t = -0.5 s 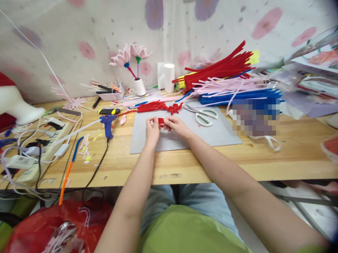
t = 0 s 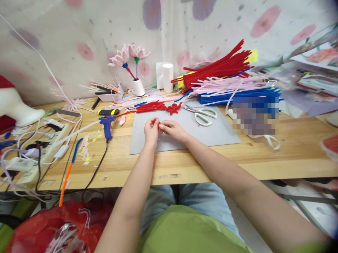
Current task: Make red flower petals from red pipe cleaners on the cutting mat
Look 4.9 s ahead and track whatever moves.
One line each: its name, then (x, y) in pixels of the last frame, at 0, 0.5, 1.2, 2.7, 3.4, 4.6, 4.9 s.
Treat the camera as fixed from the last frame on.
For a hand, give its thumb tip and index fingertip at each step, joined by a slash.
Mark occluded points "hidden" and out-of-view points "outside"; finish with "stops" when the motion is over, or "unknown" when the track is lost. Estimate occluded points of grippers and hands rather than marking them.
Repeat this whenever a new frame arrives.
red pipe cleaner petal: (157, 124) (159, 124) (166, 121) (166, 125) stops
left hand: (159, 118)/(158, 119) (157, 119)/(157, 119) (167, 123)/(166, 127) (163, 126)/(163, 127) stops
right hand: (158, 126)/(161, 132) (160, 124)/(162, 129) (168, 119)/(168, 121) (165, 126)/(166, 125) stops

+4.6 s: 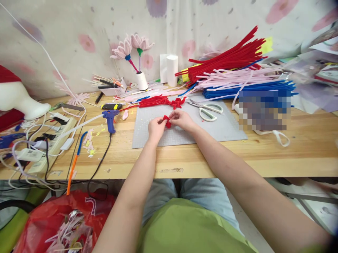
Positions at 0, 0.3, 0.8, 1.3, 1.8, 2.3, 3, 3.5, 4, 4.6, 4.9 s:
red pipe cleaner petal: (167, 121) (167, 121) (166, 121) (166, 121) (161, 117) (164, 120) (165, 118) (167, 108) (172, 108) (171, 109) (175, 113)
left hand: (168, 120)/(169, 119) (166, 121)/(167, 120) (167, 119)/(168, 119) (167, 120)/(168, 120) (162, 116)/(160, 116) (161, 114)/(157, 120) (157, 110)/(159, 119) (169, 110)/(169, 112) (173, 110)/(173, 115) (174, 113)/(171, 118) (174, 113)/(174, 119)
right hand: (168, 122)/(170, 118) (169, 122)/(170, 118) (169, 122)/(169, 119) (169, 121)/(170, 119) (164, 124)/(165, 122) (170, 123)/(170, 123) (171, 121)/(170, 121) (168, 115)/(170, 114) (170, 108)/(173, 111) (171, 111)/(173, 111) (177, 105)/(178, 108)

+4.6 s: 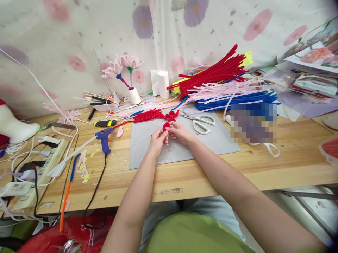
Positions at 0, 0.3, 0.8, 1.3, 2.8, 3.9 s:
red pipe cleaner petal: (166, 126) (170, 130) (170, 129) (168, 129) (167, 133) (162, 138)
right hand: (166, 128)/(168, 127) (171, 122)/(173, 125) (171, 122)/(171, 124) (166, 128)/(168, 127) (167, 126)/(168, 125) (163, 136)/(165, 141)

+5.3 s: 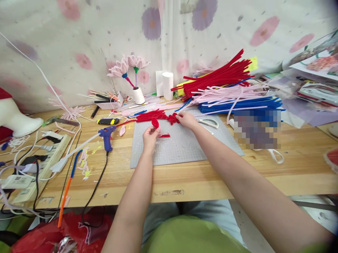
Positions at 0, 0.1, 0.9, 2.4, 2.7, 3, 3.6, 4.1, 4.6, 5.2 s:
red pipe cleaner petal: (155, 123) (154, 124) (162, 124) (172, 130) (173, 131) (171, 131) (173, 128) (171, 127) (160, 124) (168, 126)
red pipe cleaner petal: (176, 117) (177, 119) (171, 122) (179, 136) (179, 136) (179, 136) (179, 136) (179, 136) (177, 135) (173, 128)
left hand: (160, 127)/(158, 127) (160, 128)/(157, 127) (167, 131)/(165, 130) (173, 136)/(170, 138) (174, 137)/(169, 140) (172, 136)/(169, 139) (172, 136)/(171, 138) (171, 133)/(171, 133) (165, 129)/(164, 131) (175, 135)/(173, 134)
right hand: (177, 116)/(178, 117) (179, 116)/(179, 119) (170, 127)/(176, 123) (172, 123)/(177, 130) (172, 124)/(177, 129) (171, 124)/(176, 130) (169, 129)/(170, 130) (167, 125)/(168, 126) (179, 137)/(178, 135) (171, 125)/(174, 123)

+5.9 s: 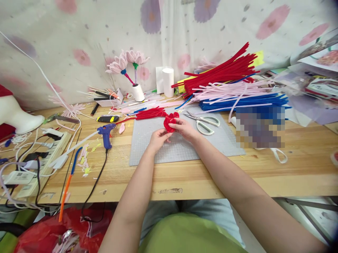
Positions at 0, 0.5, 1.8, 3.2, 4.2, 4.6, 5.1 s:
red pipe cleaner petal: (167, 124) (165, 126) (151, 121) (165, 124) (166, 125) (167, 124) (170, 127)
red pipe cleaner petal: (172, 126) (172, 126) (159, 119) (174, 137) stops
left hand: (173, 133)/(172, 133) (174, 133)/(174, 132) (159, 126)/(159, 127) (169, 128)/(169, 133) (168, 129)/(167, 134) (169, 129)/(170, 133) (174, 133)/(175, 136)
right hand: (169, 125)/(170, 125) (170, 119)/(172, 123) (175, 118)/(176, 121) (168, 127)/(170, 127) (167, 127)/(171, 125) (168, 125)/(171, 124) (173, 120)/(171, 122)

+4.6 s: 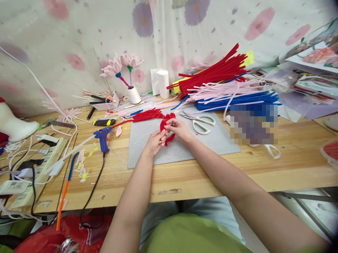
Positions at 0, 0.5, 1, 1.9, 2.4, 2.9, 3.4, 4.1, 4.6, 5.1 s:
red pipe cleaner petal: (163, 126) (167, 128) (168, 128) (169, 124) (166, 113) (169, 118) stops
red pipe cleaner petal: (170, 138) (170, 138) (170, 138) (170, 138) (170, 138) (171, 137) (184, 115) (178, 119) stops
short red pipe cleaner piece: (163, 134) (163, 134) (163, 134) (163, 134) (163, 134) (159, 135) (157, 124) (152, 132) (152, 137) hidden
left hand: (166, 130)/(167, 134) (170, 134)/(172, 136) (171, 136)/(165, 144) (169, 133)/(169, 138) (165, 119)/(163, 118) (162, 136)/(162, 135) (159, 126)/(160, 121) (168, 128)/(168, 120) (166, 126)/(162, 115) (165, 121)/(165, 117)
right hand: (164, 127)/(167, 125) (169, 121)/(168, 123) (166, 129)/(167, 124) (164, 128)/(169, 122) (179, 115)/(179, 119) (173, 142)/(174, 138) (184, 118)/(181, 115) (182, 120)/(178, 114) stops

